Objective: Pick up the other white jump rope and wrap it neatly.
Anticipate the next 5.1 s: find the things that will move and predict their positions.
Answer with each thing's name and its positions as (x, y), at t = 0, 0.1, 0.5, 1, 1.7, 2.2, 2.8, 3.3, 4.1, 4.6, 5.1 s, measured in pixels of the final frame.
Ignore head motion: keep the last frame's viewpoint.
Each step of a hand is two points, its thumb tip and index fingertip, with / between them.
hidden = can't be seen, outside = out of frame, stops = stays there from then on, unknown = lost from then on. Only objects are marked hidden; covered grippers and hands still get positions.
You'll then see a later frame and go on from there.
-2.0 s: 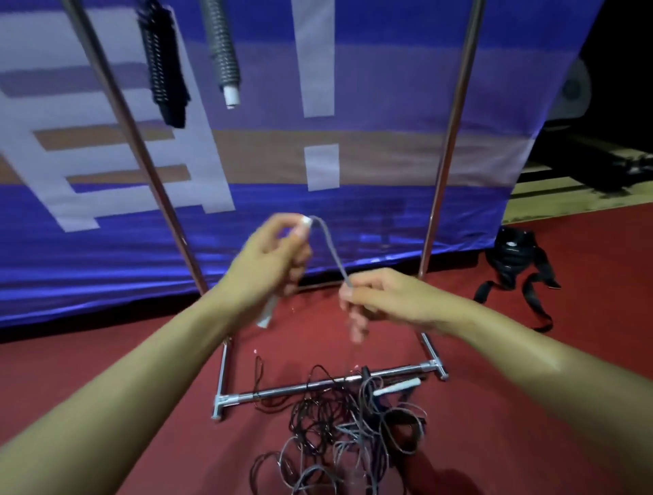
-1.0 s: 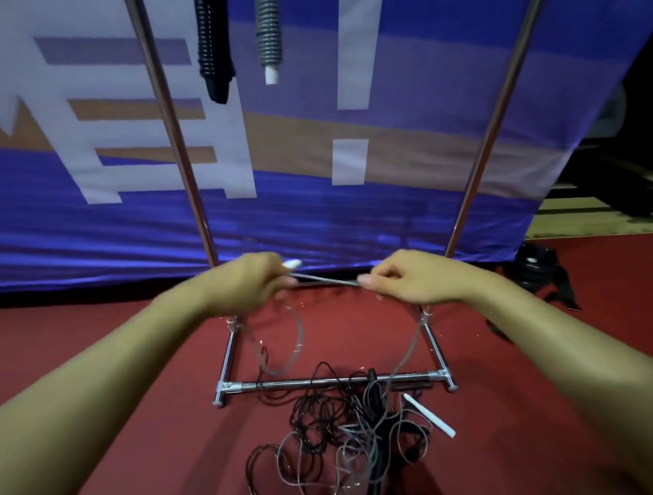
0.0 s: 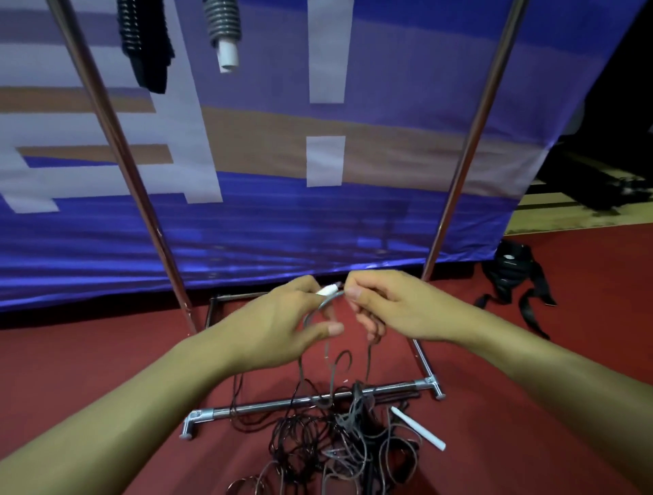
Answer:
white-handled jump rope with gray cord: (329, 296) (323, 306) (333, 317) (325, 294) (312, 308) (312, 300) (307, 306) (308, 304) (342, 316) (334, 315) (350, 328)
left hand: (341, 331)/(334, 327) (318, 308)/(302, 324) (345, 349)/(343, 335) (328, 325)/(322, 298) (268, 312)/(264, 307) (277, 300)/(267, 307) (270, 299)/(263, 302) (272, 299)/(261, 307) (354, 342)/(356, 329) (340, 343)/(351, 306) (369, 345)/(375, 316)
right hand: (345, 288)/(357, 310) (347, 298)/(363, 322) (342, 308)/(361, 333) (348, 306)/(365, 330) (378, 318)/(401, 344) (370, 325)/(396, 345) (378, 329)/(410, 354) (372, 323)/(403, 348) (339, 302)/(369, 335) (354, 312)/(376, 341) (372, 319)/(396, 354)

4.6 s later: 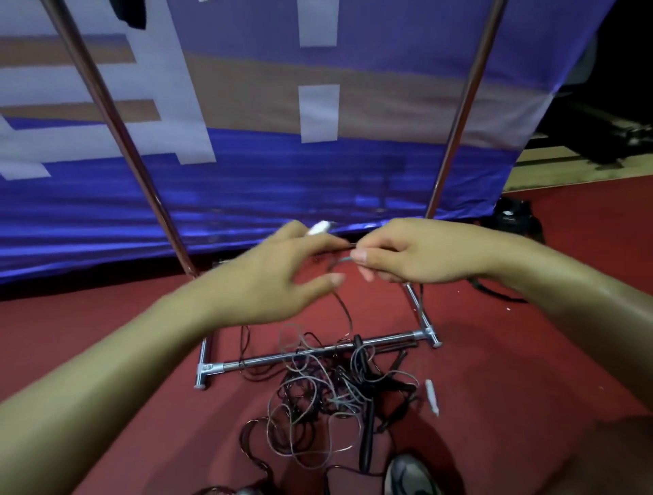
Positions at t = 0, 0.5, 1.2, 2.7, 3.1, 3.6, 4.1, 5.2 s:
white-handled jump rope with gray cord: (332, 257) (347, 267) (334, 257) (338, 244) (298, 205) (324, 255) (317, 326) (315, 293)
left hand: (338, 282)/(348, 249) (365, 279)/(371, 256) (347, 286)/(353, 261) (362, 214)/(365, 200) (304, 169)/(296, 164) (277, 216)/(256, 216) (359, 319)/(335, 353) (336, 290)/(320, 310)
right hand: (350, 253)/(372, 280) (368, 258)/(391, 290) (344, 265)/(377, 291) (358, 186)/(332, 206) (310, 247)/(299, 266) (357, 277)/(371, 293) (361, 314)/(380, 326) (352, 276)/(350, 272)

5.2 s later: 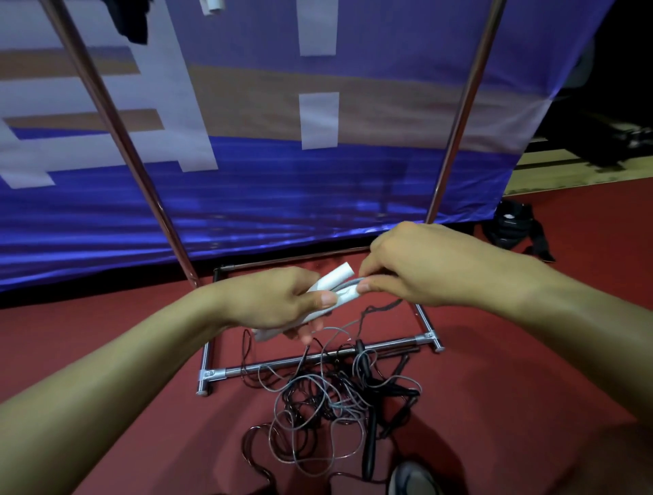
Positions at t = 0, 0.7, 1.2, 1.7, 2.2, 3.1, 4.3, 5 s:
white-handled jump rope with gray cord: (316, 299) (333, 262) (304, 241) (316, 263) (348, 313) (343, 276) (316, 254) (329, 299)
left hand: (337, 296)/(321, 316) (335, 275)/(331, 285) (304, 249)/(291, 265) (315, 270)/(292, 276) (343, 319)/(316, 318) (348, 286)/(343, 297) (316, 261)/(293, 274) (340, 310)/(324, 318)
right hand: (353, 282)/(351, 278) (354, 247)/(341, 272) (339, 278)/(344, 268) (343, 279)/(347, 266) (342, 295)/(342, 294) (339, 262)/(344, 286) (343, 264)/(356, 280) (343, 294)/(355, 308)

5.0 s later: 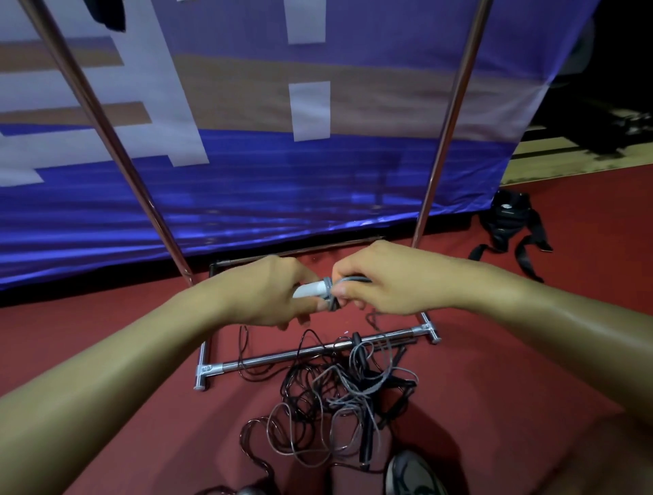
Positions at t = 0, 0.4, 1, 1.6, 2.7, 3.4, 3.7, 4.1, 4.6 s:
white-handled jump rope with gray cord: (318, 292) (330, 329) (337, 341) (333, 285) (315, 236) (314, 235) (313, 242) (318, 208) (332, 219)
left hand: (330, 303)/(314, 311) (343, 338)/(323, 345) (371, 342)/(334, 370) (362, 288)/(328, 319) (334, 232)/(330, 211) (329, 237)/(295, 232) (332, 239)/(316, 262) (307, 182)/(319, 219) (323, 214)/(335, 245)
right hand: (332, 287)/(344, 300) (352, 320)/(348, 307) (331, 283)/(350, 296) (334, 274)/(333, 297) (327, 250)/(326, 247) (342, 221)/(314, 235) (345, 229)/(312, 247) (337, 205)/(303, 182) (323, 246)/(314, 168)

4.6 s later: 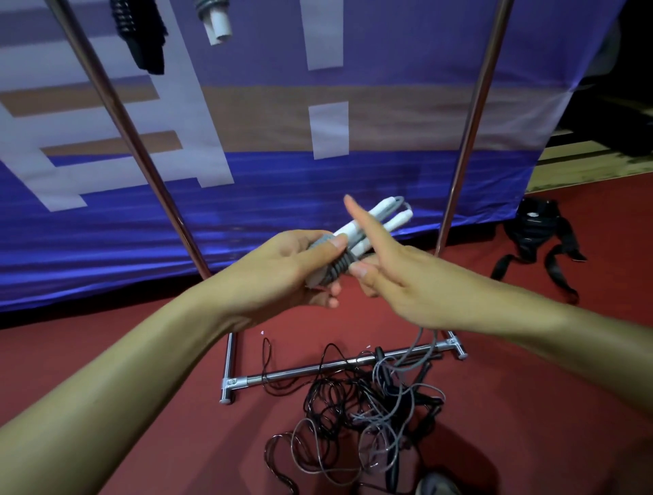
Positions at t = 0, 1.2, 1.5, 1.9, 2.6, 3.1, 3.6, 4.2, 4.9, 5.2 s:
white-handled jump rope with gray cord: (355, 240) (360, 303) (335, 270) (333, 235) (359, 276) (376, 323) (342, 287) (336, 240) (366, 368) (348, 291)
left hand: (347, 235)/(359, 264) (355, 304)/(343, 320) (338, 242)/(338, 278) (318, 220)/(319, 246) (353, 260)/(351, 290) (366, 352)/(367, 343) (361, 294)/(367, 290) (345, 239)/(347, 255) (355, 391)/(368, 367) (372, 308)/(353, 308)
right hand: (348, 265)/(337, 192) (342, 246)/(362, 262) (347, 239)/(357, 273) (365, 260)/(354, 248) (374, 302)/(362, 307) (357, 288)/(377, 294) (371, 276)/(335, 258) (374, 255)/(368, 277) (388, 310)/(398, 322) (360, 255)/(391, 305)

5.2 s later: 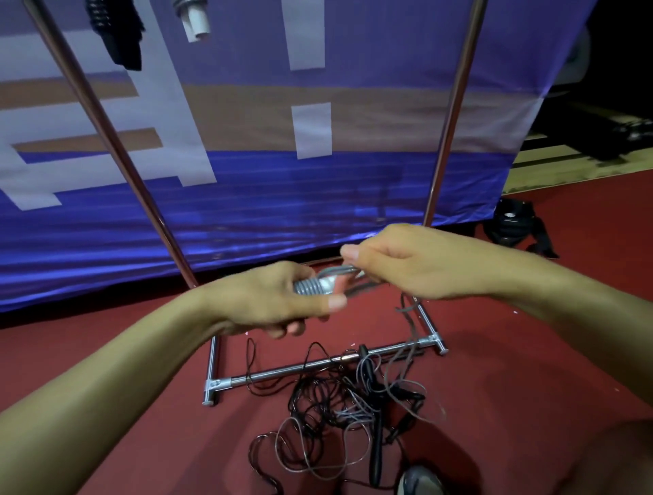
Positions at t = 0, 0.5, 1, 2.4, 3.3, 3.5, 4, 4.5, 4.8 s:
white-handled jump rope with gray cord: (326, 286) (326, 253) (337, 354) (318, 288) (323, 334) (319, 295) (314, 274) (309, 258) (320, 306)
left hand: (349, 302)/(332, 304) (328, 229)/(331, 268) (330, 376)/(338, 370) (328, 258)/(334, 280) (340, 340)/(333, 354) (337, 298)/(336, 310) (327, 245)/(332, 277) (327, 237)/(319, 259) (344, 298)/(341, 315)
right hand: (337, 250)/(367, 298) (356, 294)/(366, 322) (371, 293)/(376, 309) (343, 316)/(347, 328) (328, 284)/(339, 292) (337, 257)/(335, 271) (343, 279)/(318, 264) (343, 264)/(339, 302) (359, 290)/(359, 298)

